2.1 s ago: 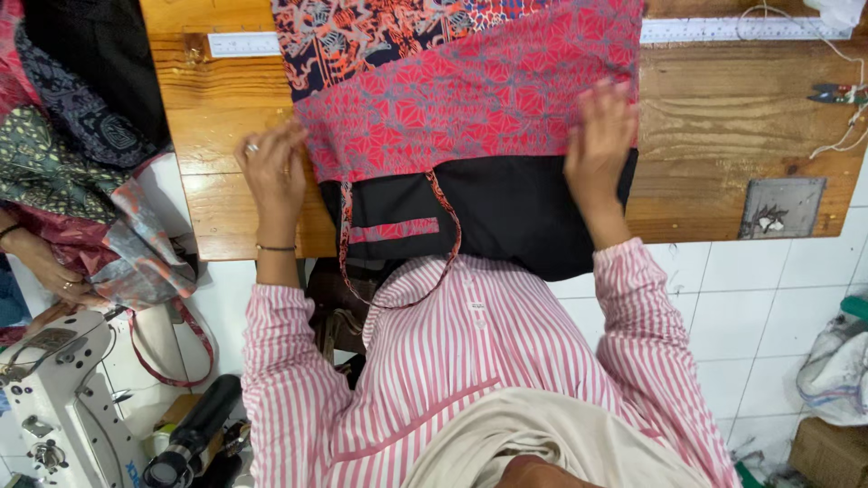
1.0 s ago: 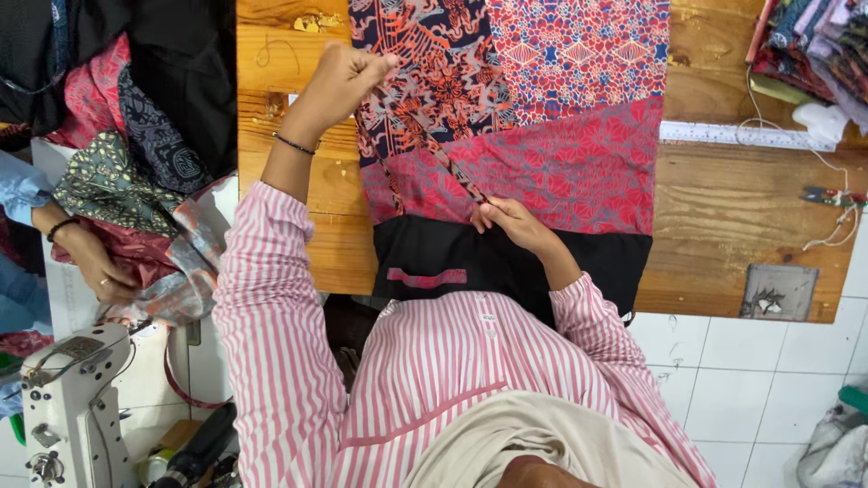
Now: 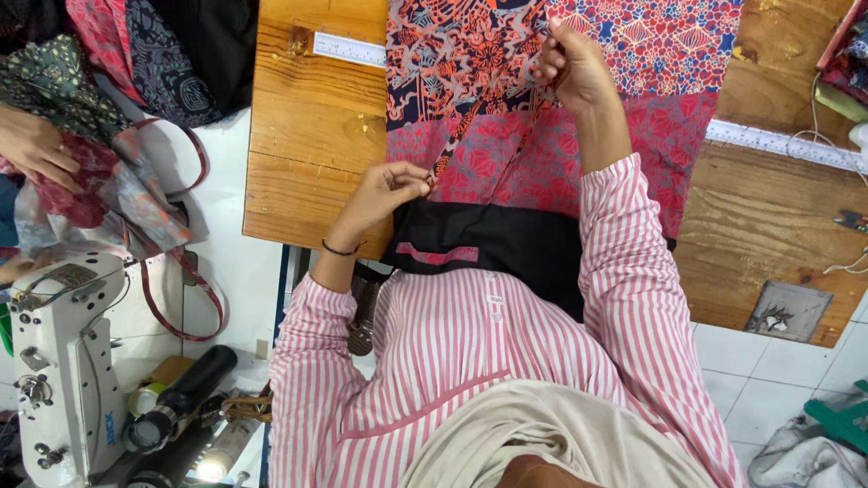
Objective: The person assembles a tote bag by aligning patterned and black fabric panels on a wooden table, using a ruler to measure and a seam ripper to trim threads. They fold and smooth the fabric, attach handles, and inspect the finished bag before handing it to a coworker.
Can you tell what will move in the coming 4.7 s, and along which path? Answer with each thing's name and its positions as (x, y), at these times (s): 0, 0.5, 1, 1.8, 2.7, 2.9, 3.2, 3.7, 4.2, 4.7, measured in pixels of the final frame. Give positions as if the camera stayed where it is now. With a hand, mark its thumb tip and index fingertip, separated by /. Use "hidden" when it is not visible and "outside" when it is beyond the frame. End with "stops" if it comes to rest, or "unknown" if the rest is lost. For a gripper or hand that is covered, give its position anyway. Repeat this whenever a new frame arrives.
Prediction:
pink patchwork tote bag with black lining: (542, 149) (536, 156) (528, 172) (502, 184) (544, 162) (544, 135) (536, 146) (552, 128) (563, 104) (558, 88)
red and green thread snips on a string: (853, 221) (853, 221) (853, 221) (853, 221) (853, 221) (853, 221) (853, 221) outside (840, 213) (571, 122)
left hand: (425, 185)/(434, 177) (92, 12)/outside (383, 214)/(382, 201) (335, 158)/(320, 181) (422, 123)/(400, 125) (433, 52)/(427, 12) (440, 169)/(424, 120) (488, 154)/(476, 144) outside (441, 47)/(439, 57)
right hand: (558, 16)/(558, 42) (604, 62)/(606, 39) (661, 251)/(664, 241) (647, 244)/(643, 256) (697, 157)/(701, 177) (680, 78)/(720, 73) (558, 199)/(595, 161) outside (864, 213)/(854, 211) (561, 125)/(576, 107)

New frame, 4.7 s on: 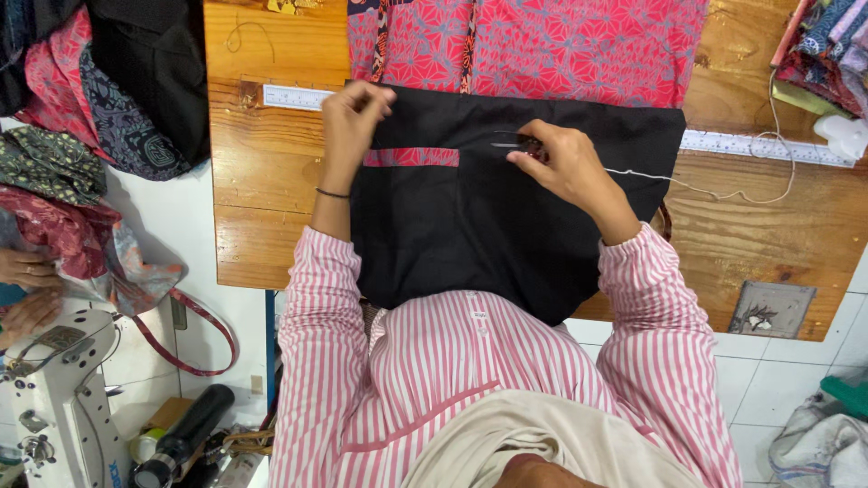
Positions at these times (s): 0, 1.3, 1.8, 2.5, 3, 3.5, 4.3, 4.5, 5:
pink patchwork tote bag with black lining: (509, 115) (491, 117) (500, 142) (487, 139) (485, 75) (475, 84) (470, 99) (471, 94) (473, 101)
red and green thread snips on a string: (526, 146) (569, 102) (791, 255) (719, 250) stops
left hand: (388, 88)/(387, 97) (289, 141)/(279, 142) (343, 211)/(342, 205) (433, 242)/(435, 237) (561, 246)/(542, 229) (548, 228)/(535, 190) (509, 187)/(508, 188) (515, 192)/(509, 203) (524, 218)/(530, 205)
right hand: (512, 155)/(525, 136) (564, 111)/(586, 107) (778, 247)/(829, 240) (574, 264)/(558, 246) (567, 220)/(574, 233) (554, 242)/(561, 252) (566, 240)/(581, 234) (551, 228)/(580, 214) (585, 225)/(587, 224)

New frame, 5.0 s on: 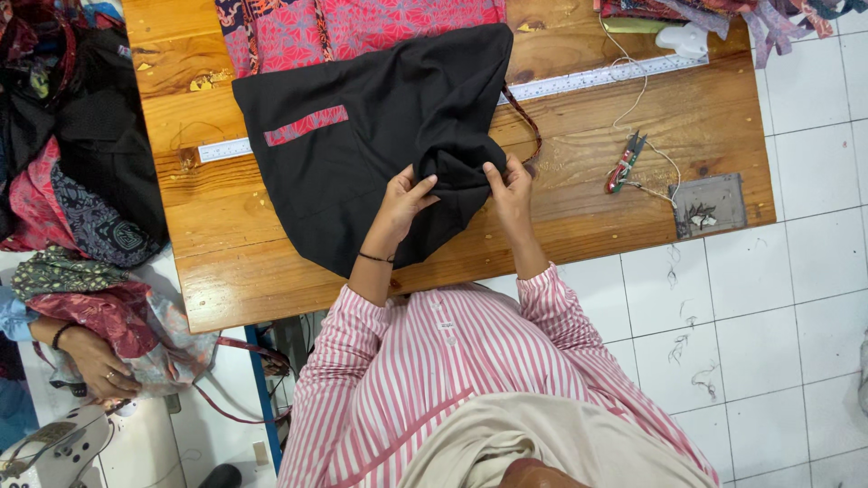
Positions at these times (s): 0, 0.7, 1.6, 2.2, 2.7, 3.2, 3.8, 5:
pink patchwork tote bag with black lining: (373, 108) (389, 112) (404, 112) (417, 110) (414, 112) (410, 111) (403, 144) (420, 166)
left hand: (435, 175)/(439, 166) (436, 198)/(431, 182) (335, 230)/(327, 235) (351, 217)/(357, 207) (350, 204)/(359, 202) (360, 202)/(373, 209) (317, 260)/(280, 228) (126, 123)/(103, 83)
right hand: (484, 161)/(487, 161) (527, 158)/(531, 158) (331, 231)/(342, 229) (377, 194)/(387, 202) (367, 199)/(381, 204) (352, 204)/(359, 197) (471, 210)/(485, 179) (697, 269)/(675, 242)

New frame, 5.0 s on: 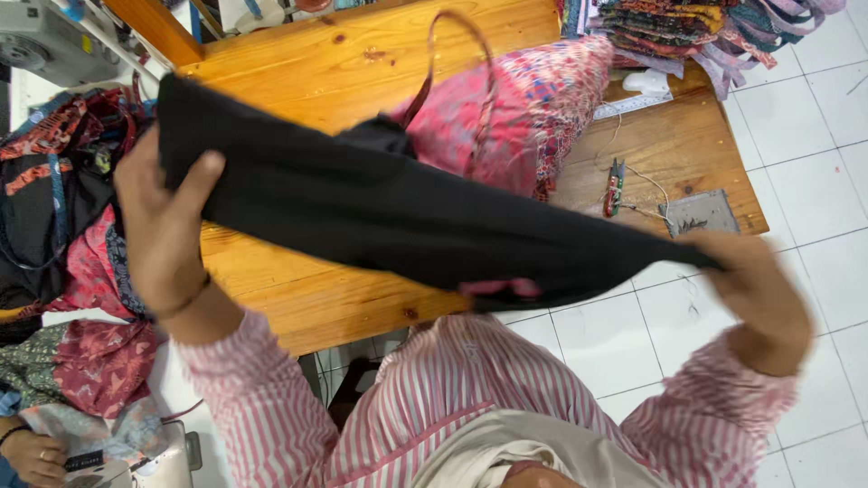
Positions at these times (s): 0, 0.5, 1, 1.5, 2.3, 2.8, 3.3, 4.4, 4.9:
pink patchwork tote bag with black lining: (434, 197) (410, 206) (346, 54) (412, 213) (413, 222) (418, 203) (420, 184) (404, 184) (403, 149)
left hand: (211, 154)/(197, 127) (116, 92)/(99, 66) (60, 159)/(67, 152) (320, 251)/(312, 229) (306, 271)/(301, 272) (301, 242)/(296, 242) (296, 169)/(295, 170) (252, 180)/(275, 197) (246, 35)/(253, 44)
right hand: (692, 256)/(667, 234) (584, 7)/outside (641, 48)/(619, 5) (473, 199)/(479, 160) (540, 190)/(543, 195) (523, 159)/(534, 170) (338, 146)/(329, 151) (487, 34)/(492, 36) outside

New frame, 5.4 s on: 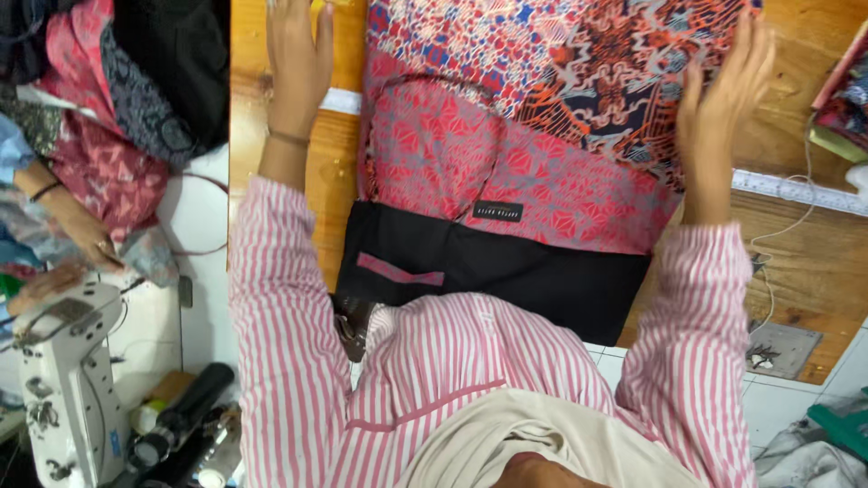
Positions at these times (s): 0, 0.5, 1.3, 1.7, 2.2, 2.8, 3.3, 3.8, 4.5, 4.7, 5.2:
pink patchwork tote bag with black lining: (522, 169) (525, 184) (546, 166) (541, 170) (550, 163) (531, 173) (439, 145) (415, 164) (387, 234) (413, 227) (500, 259)
red and green thread snips on a string: (754, 262) (754, 262) (756, 260) (753, 263) (500, 225) (840, 305) (754, 291) stops
right hand: (687, 71)/(736, 22) (602, 200)/(644, 169) (746, 244)/(787, 250) (764, 261)/(752, 263) (496, 231)/(518, 223) (834, 308)/(863, 302) (450, 286)/(463, 270) (602, 193)/(615, 183) (461, 298)/(474, 274) (560, 209)/(564, 207) (663, 161)/(662, 161)

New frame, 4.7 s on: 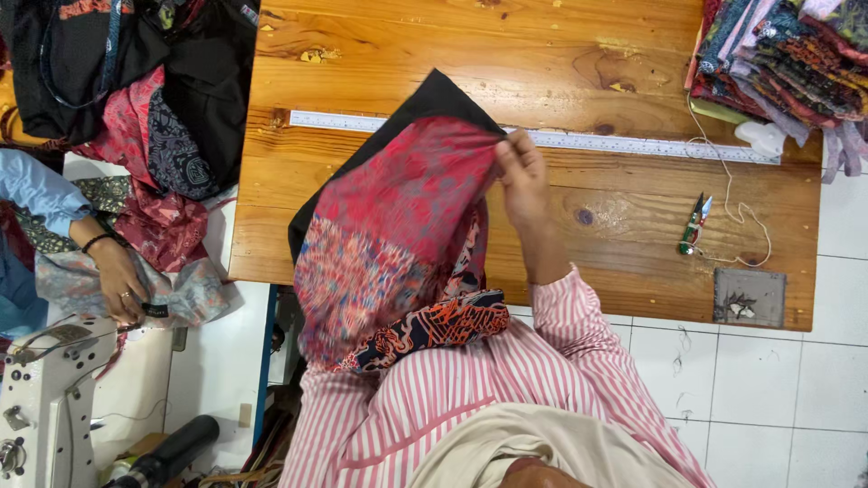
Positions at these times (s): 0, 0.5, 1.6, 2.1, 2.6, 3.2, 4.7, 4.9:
pink patchwork tote bag with black lining: (400, 224) (478, 239) (451, 158) (410, 197) (422, 194) (426, 205) (493, 449) (528, 446)
left hand: (376, 190)/(408, 182) (403, 237)/(434, 237) (420, 209)/(387, 187) (265, 167)/(279, 181) (393, 216)/(392, 210) (392, 183)/(381, 185) (451, 402)/(450, 393) (488, 382)/(486, 372)
right hand: (506, 144)/(509, 142) (580, 120)/(581, 123) (496, 163)/(482, 136) (506, 201)/(499, 189) (493, 193)/(507, 189) (497, 256)/(498, 250) outside outside

